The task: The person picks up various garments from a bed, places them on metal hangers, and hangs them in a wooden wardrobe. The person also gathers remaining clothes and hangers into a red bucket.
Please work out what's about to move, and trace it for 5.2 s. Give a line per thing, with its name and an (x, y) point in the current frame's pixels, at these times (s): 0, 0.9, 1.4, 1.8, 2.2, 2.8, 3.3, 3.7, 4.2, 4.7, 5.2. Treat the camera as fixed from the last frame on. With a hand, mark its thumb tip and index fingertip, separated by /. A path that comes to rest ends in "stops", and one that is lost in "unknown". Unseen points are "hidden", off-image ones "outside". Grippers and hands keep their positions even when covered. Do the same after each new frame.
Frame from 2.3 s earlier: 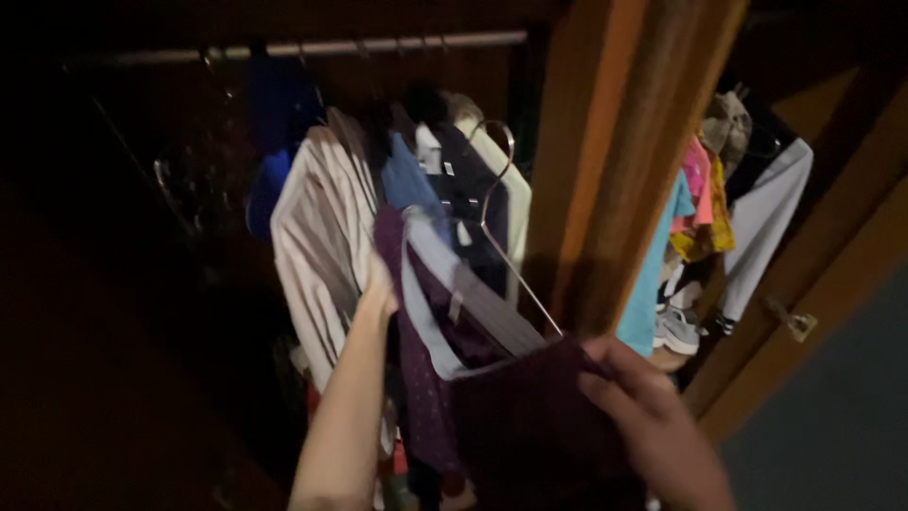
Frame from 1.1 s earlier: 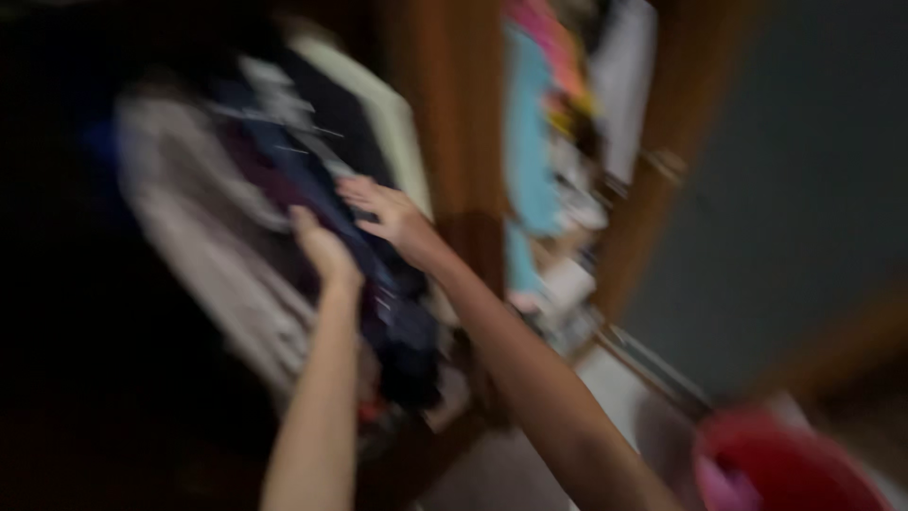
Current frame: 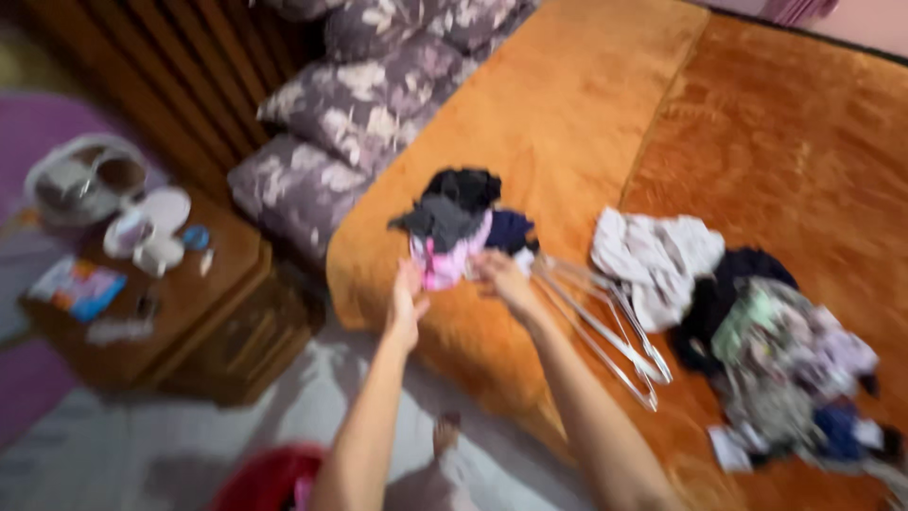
dark gray shorts: (440, 221) (478, 170) (563, 229) (620, 260) (573, 202) (547, 261) (544, 241) (594, 300) (546, 275) (591, 190) (535, 327)
left hand: (401, 264)/(414, 260) (464, 153)/(463, 128) (483, 194)/(487, 183) (532, 207)/(550, 216) (495, 217)/(507, 172) (492, 252)/(486, 216) (487, 218)/(478, 190) (570, 228)/(570, 204) (458, 189)/(484, 198) (482, 159)/(500, 119) (455, 226)/(468, 231)
right hand: (479, 263)/(469, 258) (473, 136)/(469, 123) (711, 178)/(700, 169) (722, 188)/(746, 174) (632, 227)/(647, 198) (585, 288)/(582, 284) (634, 238)/(619, 223) (614, 217)/(608, 216) (669, 256)/(672, 272) (723, 237)/(725, 227) (674, 266)/(658, 261)

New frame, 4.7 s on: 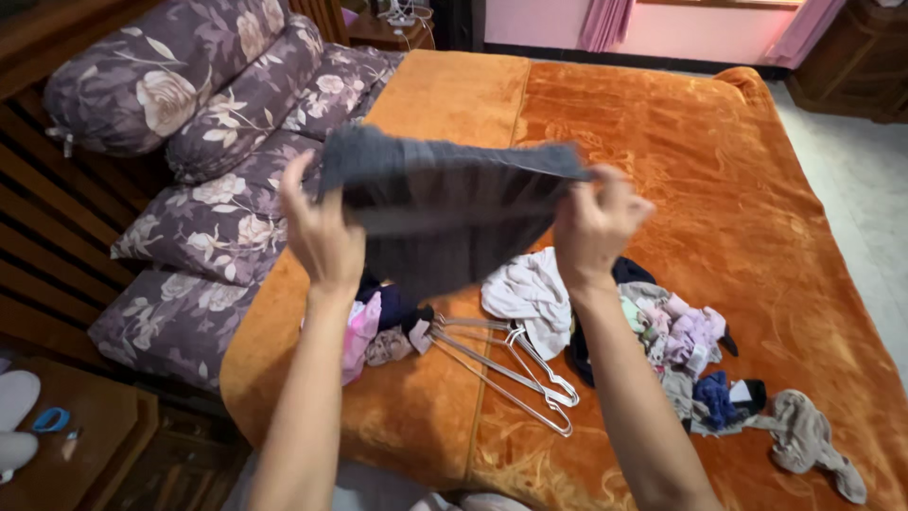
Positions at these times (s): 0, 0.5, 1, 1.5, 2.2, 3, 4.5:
dark gray shorts: (447, 206) (458, 343) (405, 344) (400, 309) (396, 311) (392, 317) (425, 308)
metal wire hanger: hidden hidden (492, 371) (479, 342) (527, 329) (512, 323) (515, 234)
left hand: (343, 210)/(341, 171) (354, 277)/(369, 277) (361, 326)/(370, 325) (360, 295)/(369, 286) (352, 275)/(366, 228) (350, 296)/(367, 253) (402, 266)/(425, 224)
right hand: (565, 208)/(563, 200) (552, 245)/(539, 244) (504, 337)/(510, 337) (509, 339)/(510, 339) (550, 314)/(530, 307) (518, 325)/(509, 316) (579, 236)/(552, 216)

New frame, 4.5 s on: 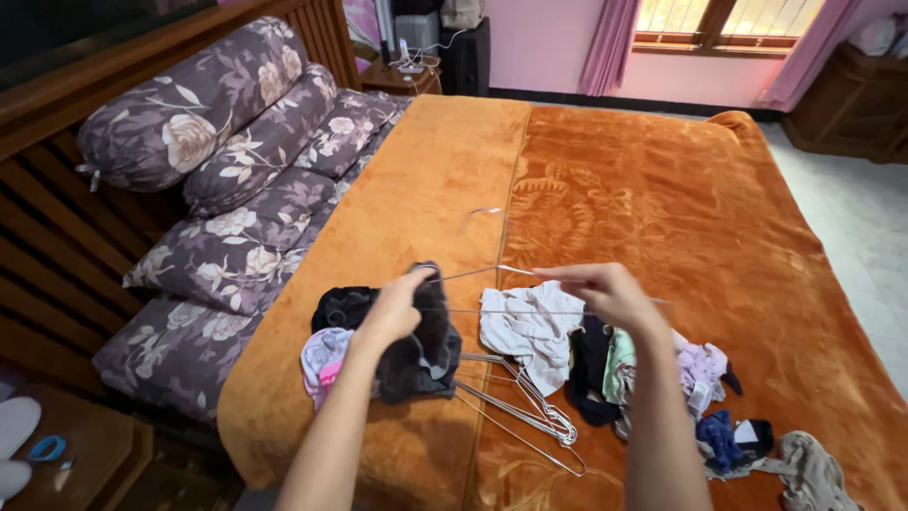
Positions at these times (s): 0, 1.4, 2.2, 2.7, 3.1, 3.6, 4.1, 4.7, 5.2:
dark gray shorts: (423, 348) (373, 343) (373, 360) (377, 316) (386, 314) (342, 350) outside hidden hidden
metal wire hanger: (504, 284) (358, 290) (353, 297) (431, 228) (384, 239) (295, 290) outside hidden hidden
left hand: (404, 307)/(428, 270) (316, 290)/(318, 295) (318, 276)/(313, 259) (223, 310)/(211, 305) (258, 276)/(237, 271) (157, 401)/(122, 410) unknown
right hand: (566, 288)/(541, 269) (502, 276)/(494, 265) (470, 272)/(462, 264) (531, 229)/(523, 219) (491, 216)/(489, 207) (385, 240)/(394, 244) outside unknown

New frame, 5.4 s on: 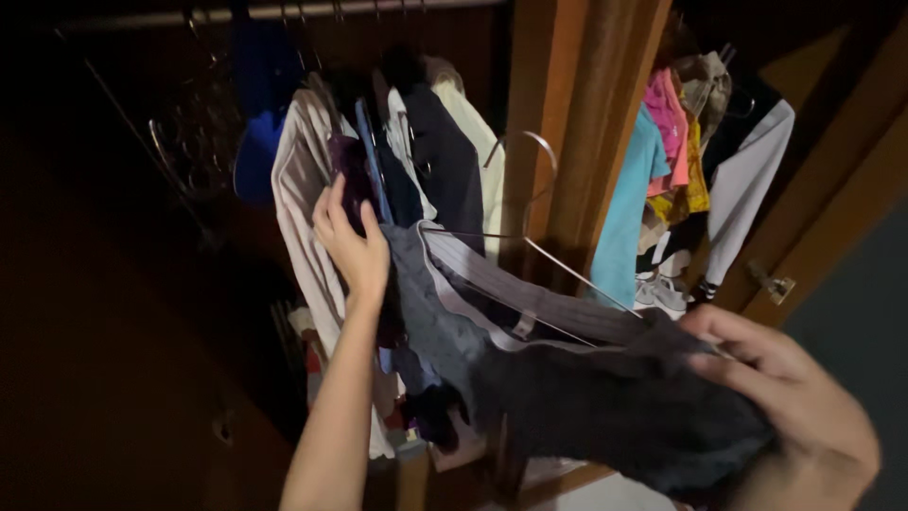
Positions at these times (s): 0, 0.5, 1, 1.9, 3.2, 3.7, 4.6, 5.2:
dark gray shorts: (575, 376) (533, 384) (398, 280) (359, 217) hidden hidden hidden hidden
metal wire hanger: (525, 277) (523, 278) (376, 193) (351, 95) hidden hidden hidden hidden
left hand: (367, 205)/(337, 179) (363, 160)/(353, 164) (318, 160)/(322, 166) (281, 185)/(311, 186) unknown
right hand: (695, 362)/(680, 349) (682, 378)/(662, 364) (423, 255)/(423, 242) (352, 139)/(358, 127) unknown

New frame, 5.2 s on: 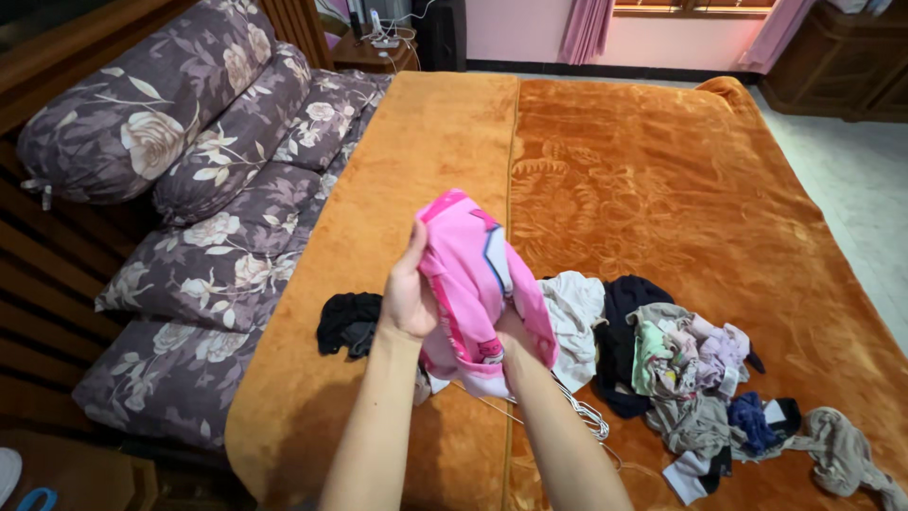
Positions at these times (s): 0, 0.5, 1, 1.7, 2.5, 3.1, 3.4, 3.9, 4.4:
pink child's jersey shirt: (475, 291) (437, 292) (466, 320) (525, 297) (486, 337) (479, 307) (455, 320) (486, 329) (450, 351)
left hand: (416, 219)/(464, 210) (320, 230)/(356, 214) (439, 237)/(432, 249) (443, 239)/(442, 214) (459, 255)/(468, 235) (493, 278)/(480, 219) (432, 255)/(400, 222) (460, 305)/(448, 300) (493, 298)/(489, 269)
right hand: (464, 293)/(461, 283) (490, 282)/(474, 281) (502, 258)/(493, 229) (484, 279)/(498, 218) (552, 271)/(545, 278) (461, 313)/(455, 298) (597, 250)/(587, 231) (533, 248)/(531, 239) (465, 343)/(456, 333)

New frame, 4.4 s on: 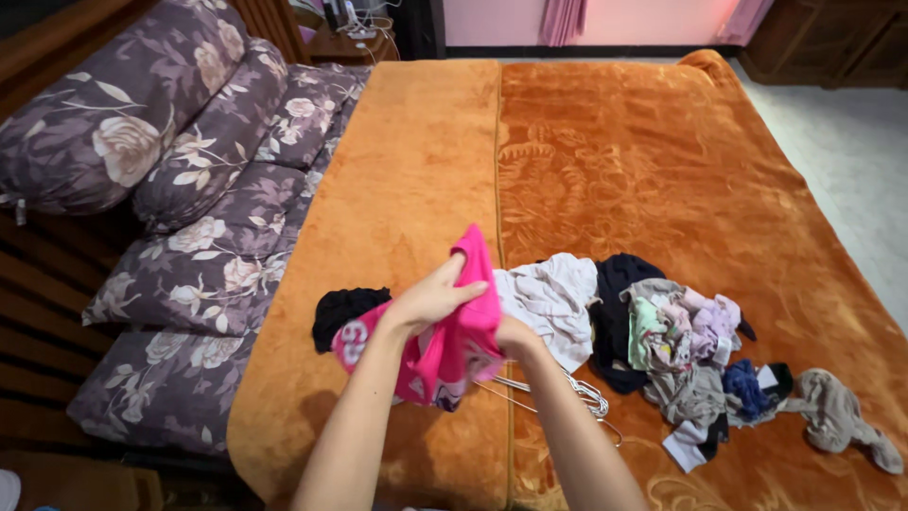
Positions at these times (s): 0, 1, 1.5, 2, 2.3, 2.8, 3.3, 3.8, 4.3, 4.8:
pink child's jersey shirt: (440, 334) (416, 325) (397, 320) (466, 327) (469, 324) (435, 337) (429, 339) (437, 302) (433, 330) (442, 325)
metal wire hanger: (522, 403) (521, 395) (555, 247) (557, 324) (554, 359) hidden (432, 348) (404, 374) (381, 442) hidden
left hand: (480, 278)/(475, 249) (379, 286)/(377, 286) (371, 228)/(351, 224) (471, 230)/(457, 224) (497, 243)/(462, 247) (480, 234)/(456, 248) (389, 227)/(379, 231) (362, 227)/(356, 234) (381, 237)/(375, 248) (396, 238)/(388, 243)
right hand: (456, 324)/(446, 315) (521, 384)/(522, 386) (584, 263)/(571, 254) (502, 253)/(500, 243) (510, 263)/(524, 230) (478, 279)/(500, 266) (523, 275)/(512, 257) (560, 229)/(547, 207) (534, 263)/(528, 236) (509, 256)/(499, 237)

